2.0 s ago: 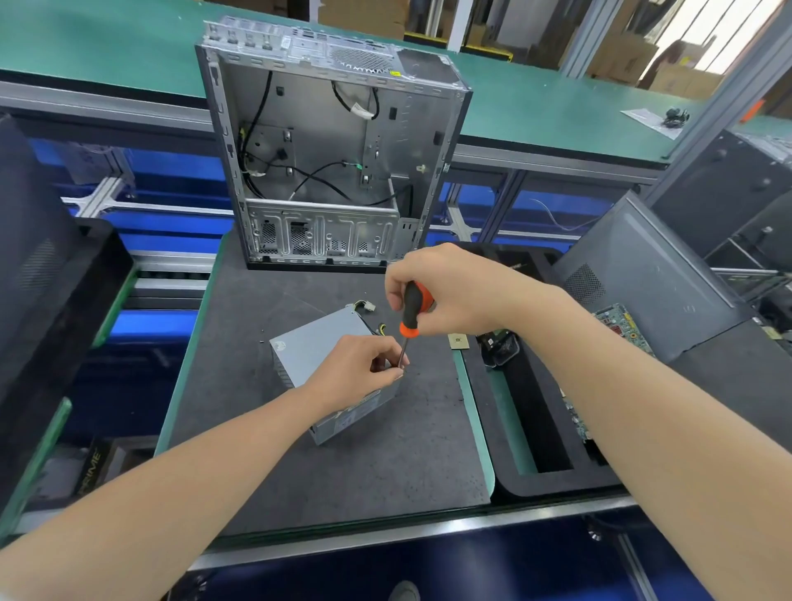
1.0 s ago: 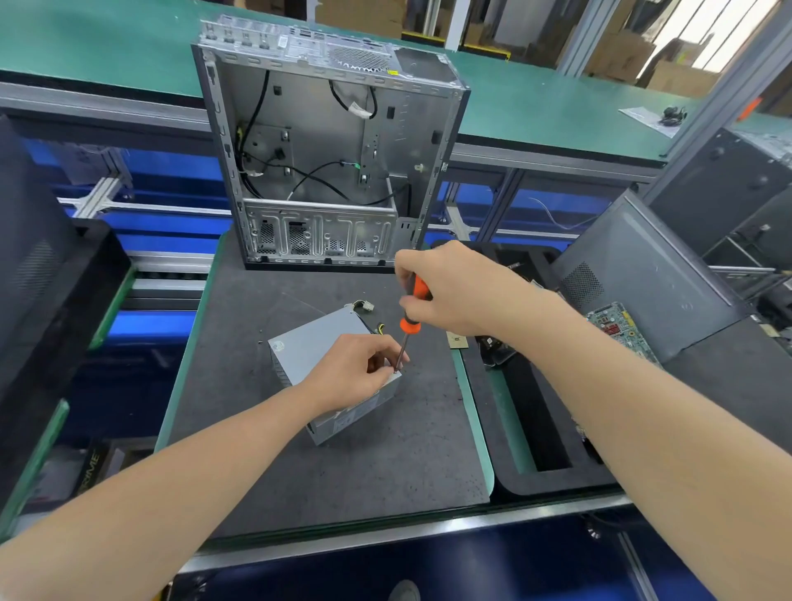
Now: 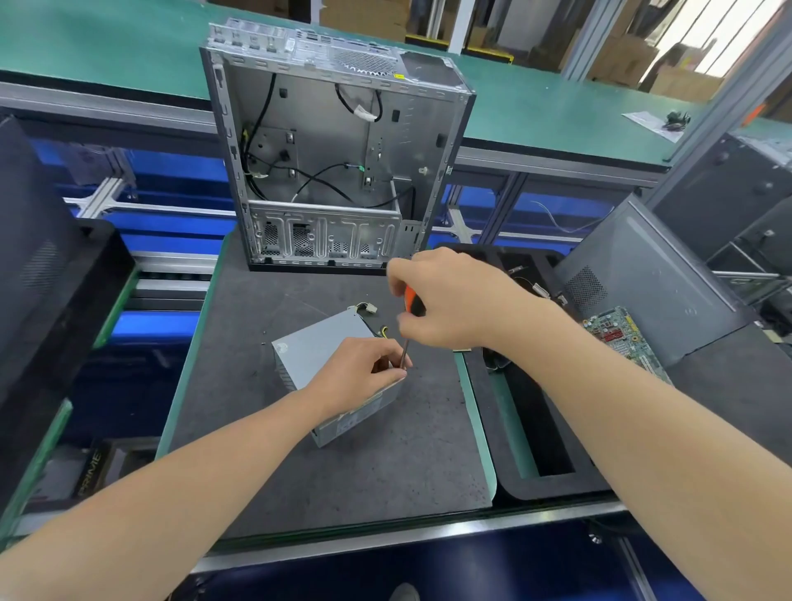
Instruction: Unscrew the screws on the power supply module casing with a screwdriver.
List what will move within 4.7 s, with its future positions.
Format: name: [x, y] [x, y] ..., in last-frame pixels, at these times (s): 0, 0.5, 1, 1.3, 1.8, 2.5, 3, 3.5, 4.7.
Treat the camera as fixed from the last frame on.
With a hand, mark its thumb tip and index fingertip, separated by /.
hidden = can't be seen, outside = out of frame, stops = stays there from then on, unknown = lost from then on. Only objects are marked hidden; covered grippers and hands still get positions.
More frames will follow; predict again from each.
orange and black screwdriver: [412, 318] [415, 320] [415, 315] [414, 320] [427, 316] [434, 320] [421, 324] [423, 324] [413, 324]
left hand: [403, 374]/[405, 373] [402, 370]/[406, 369] [420, 329]/[426, 322] [416, 338]/[419, 323] [405, 373]/[404, 373] [400, 375]/[396, 373] [384, 372]/[395, 373] [382, 372]/[397, 373] [412, 348]/[418, 330]
right hand: [401, 309]/[403, 294] [417, 310]/[411, 297] [407, 301]/[420, 285] [401, 291]/[415, 280] [420, 282]/[437, 278] [432, 286]/[447, 283] [418, 290]/[431, 284] [419, 292]/[431, 286] [406, 304]/[412, 293]

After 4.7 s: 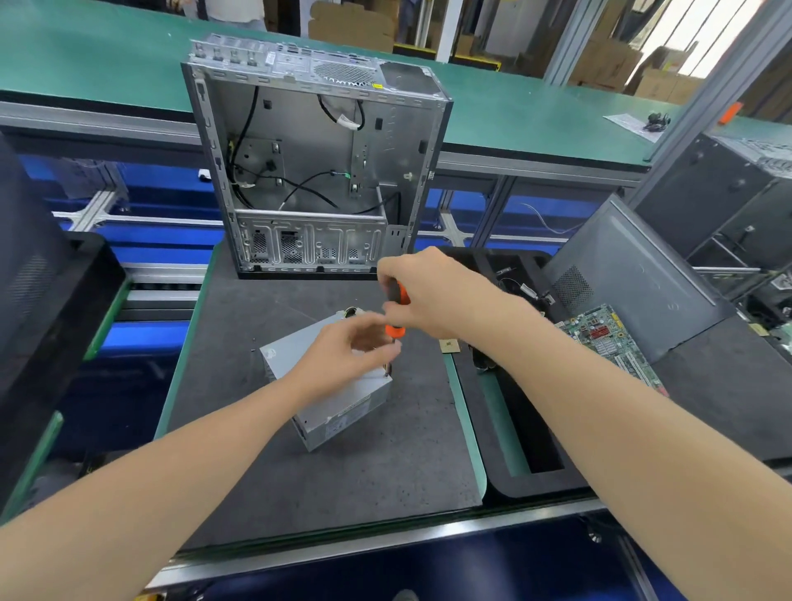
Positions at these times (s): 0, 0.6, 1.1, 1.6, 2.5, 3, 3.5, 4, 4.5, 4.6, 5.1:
left hand: [396, 349]/[402, 332] [413, 340]/[408, 328] [412, 346]/[412, 337] [412, 341]/[413, 329] [364, 361]/[396, 343] [392, 375]/[390, 374] [368, 369]/[381, 376] [377, 379]/[380, 374] [380, 380]/[389, 378] stops
right hand: [388, 306]/[393, 295] [379, 287]/[420, 291] [411, 331]/[397, 323] [392, 306]/[400, 294] [391, 308]/[401, 293] [399, 301]/[412, 288] [402, 297]/[414, 285] [396, 302]/[409, 289] [392, 317]/[396, 301] [379, 304]/[405, 294] [384, 325]/[384, 306]

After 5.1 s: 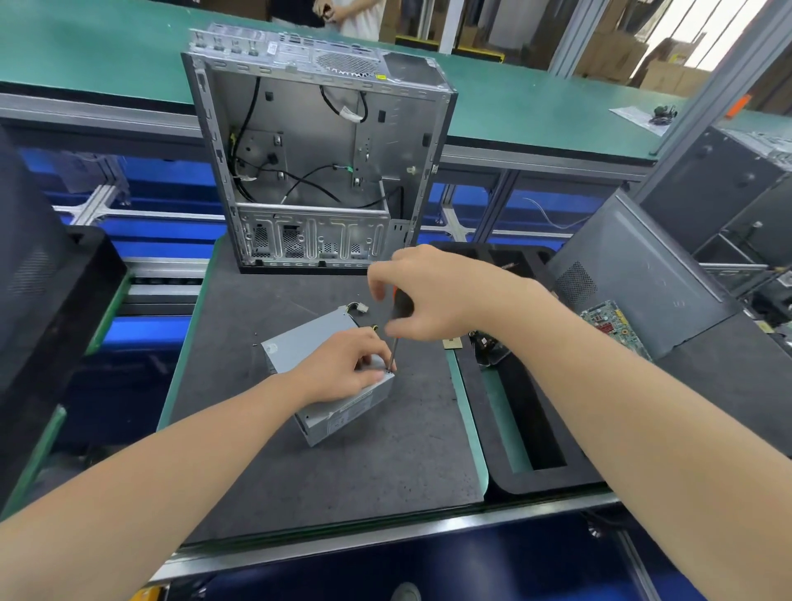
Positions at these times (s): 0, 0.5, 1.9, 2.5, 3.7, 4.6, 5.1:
orange and black screwdriver: [400, 322] [402, 324] [403, 325] [400, 325] [399, 322] [418, 318] [429, 319]
left hand: [381, 375]/[390, 374] [381, 374]/[388, 372] [384, 374]/[394, 374] [383, 373]/[390, 371] [376, 372]/[383, 370] [397, 362]/[383, 360] [373, 374]/[370, 369]
right hand: [387, 320]/[387, 302] [425, 305]/[392, 312] [372, 286]/[419, 285] [366, 290]/[408, 285] [394, 297]/[391, 298] [412, 289]/[411, 291] [422, 287]/[422, 288]

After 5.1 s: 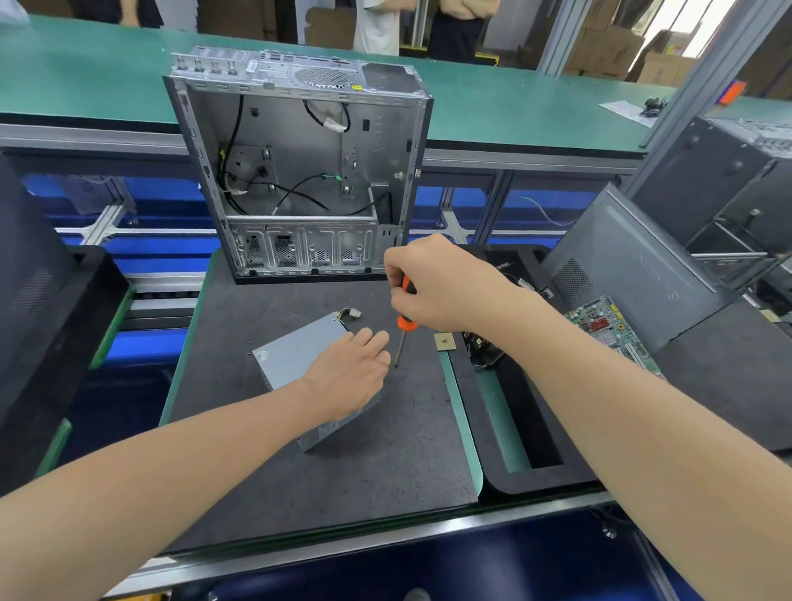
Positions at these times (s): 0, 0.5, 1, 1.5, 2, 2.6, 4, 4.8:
orange and black screwdriver: [407, 320] [410, 320] [396, 324] [393, 322] [391, 321] [404, 326] [250, 281] [372, 275]
left hand: [363, 378]/[360, 373] [371, 368]/[364, 367] [378, 372]/[371, 372] [385, 370]/[371, 367] [380, 373]/[373, 372] [364, 370]/[371, 367] [239, 360]/[239, 356] [351, 298]/[365, 295]
right hand: [399, 289]/[400, 290] [402, 286]/[405, 288] [390, 291]/[393, 291] [390, 286]/[393, 286] [390, 285]/[395, 285] [400, 285]/[406, 286] [298, 295]/[289, 275] [385, 281]/[391, 272]

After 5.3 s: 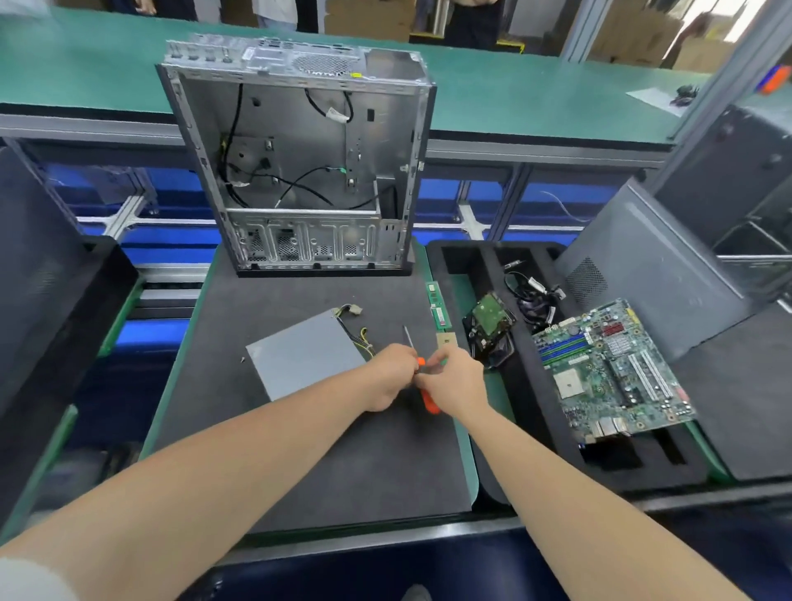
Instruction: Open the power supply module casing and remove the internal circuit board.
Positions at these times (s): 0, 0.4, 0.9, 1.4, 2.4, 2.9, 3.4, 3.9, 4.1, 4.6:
orange and black screwdriver: [423, 375] [418, 393] [393, 411] stops
gray power supply module with wires: [312, 368] [312, 368] [315, 376] [319, 336] [316, 350] [311, 350] [313, 380] [322, 378] [321, 378] [310, 387]
left hand: [405, 377]/[422, 373] [387, 341]/[402, 324] [276, 342]/[273, 351] [279, 287]/[272, 311] [273, 321]/[265, 307] [286, 329]/[280, 316] [313, 305]/[276, 337] [385, 388]/[293, 310] [391, 409]/[310, 318] [310, 444]/[342, 325]
right hand: [416, 377]/[431, 368] [412, 357]/[413, 354] [332, 353]/[343, 347] [360, 276]/[360, 302] [358, 313]/[361, 329] [353, 299]/[362, 328] [352, 322]/[370, 352] [366, 349]/[377, 352] [368, 348]/[374, 328] [336, 358]/[375, 354]

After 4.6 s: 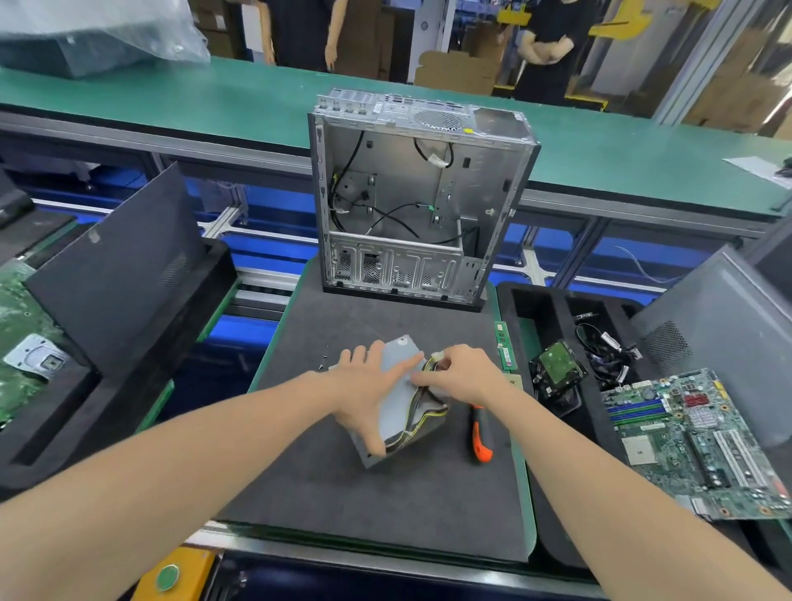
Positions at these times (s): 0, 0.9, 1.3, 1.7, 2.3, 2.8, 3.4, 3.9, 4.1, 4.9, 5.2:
gray power supply module with wires: [390, 400] [406, 403] [406, 401] [409, 400] [411, 364] [420, 377] [419, 381] [417, 380] [416, 378] [394, 412] [392, 413]
left hand: [379, 455]/[422, 348] [350, 403]/[391, 344] [349, 374]/[356, 367] [368, 353]/[376, 374] [375, 301]/[364, 330] [388, 336]/[377, 343] [384, 353]/[379, 336] [406, 413]/[383, 335] [405, 384]/[385, 327] [388, 386]/[371, 390] [346, 400]/[358, 398]
right hand: [412, 379]/[449, 381] [442, 360]/[461, 363] [454, 376]/[462, 384] [428, 350]/[444, 366] [450, 303]/[454, 347] [461, 340]/[464, 378] [455, 360]/[456, 379] [442, 361]/[456, 334] [440, 346]/[459, 329] [427, 386]/[429, 398] [395, 412]/[418, 335]

